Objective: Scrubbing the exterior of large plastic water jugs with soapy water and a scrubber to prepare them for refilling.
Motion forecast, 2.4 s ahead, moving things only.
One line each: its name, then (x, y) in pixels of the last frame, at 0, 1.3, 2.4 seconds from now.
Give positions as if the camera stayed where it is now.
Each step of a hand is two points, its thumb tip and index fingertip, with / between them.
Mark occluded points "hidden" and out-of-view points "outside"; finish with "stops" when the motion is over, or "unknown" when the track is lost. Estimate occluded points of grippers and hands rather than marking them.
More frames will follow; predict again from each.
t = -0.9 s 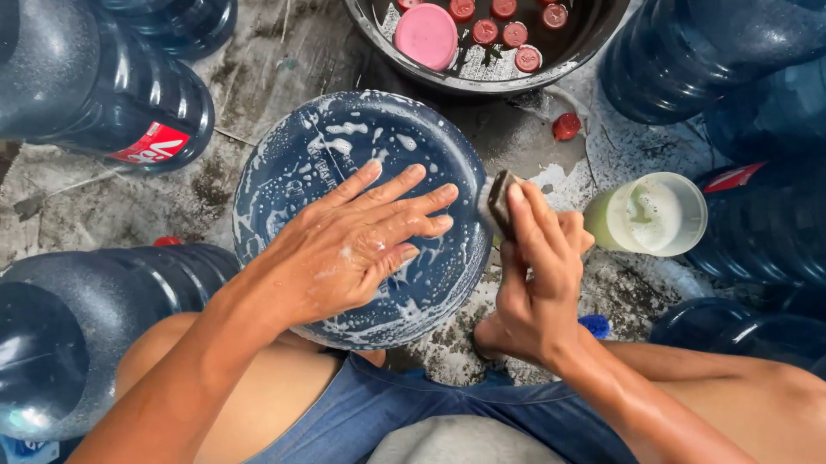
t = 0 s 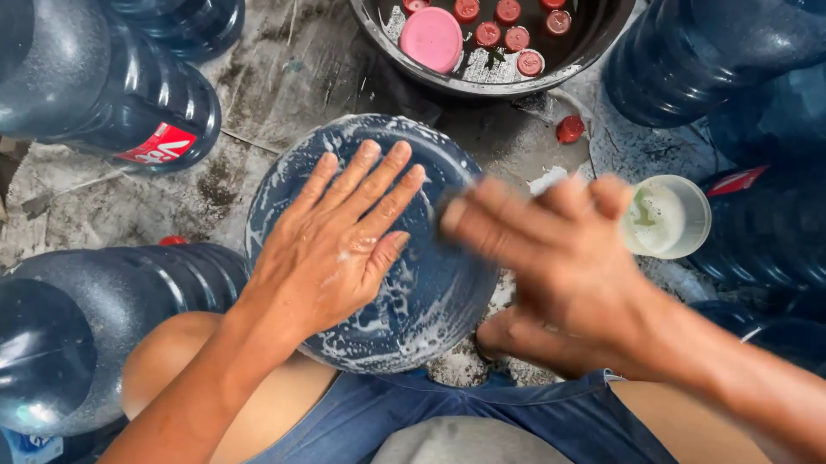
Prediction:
soapy blue water jug: (373, 242) (359, 230) (344, 225)
dark scrub brush: (452, 217) (461, 241) (481, 241)
left hand: (401, 235)/(418, 166) (414, 257)/(437, 194) (392, 237)/(415, 188)
right hand: (487, 332)/(449, 212) (496, 260)/(453, 223) (482, 272)/(490, 229)

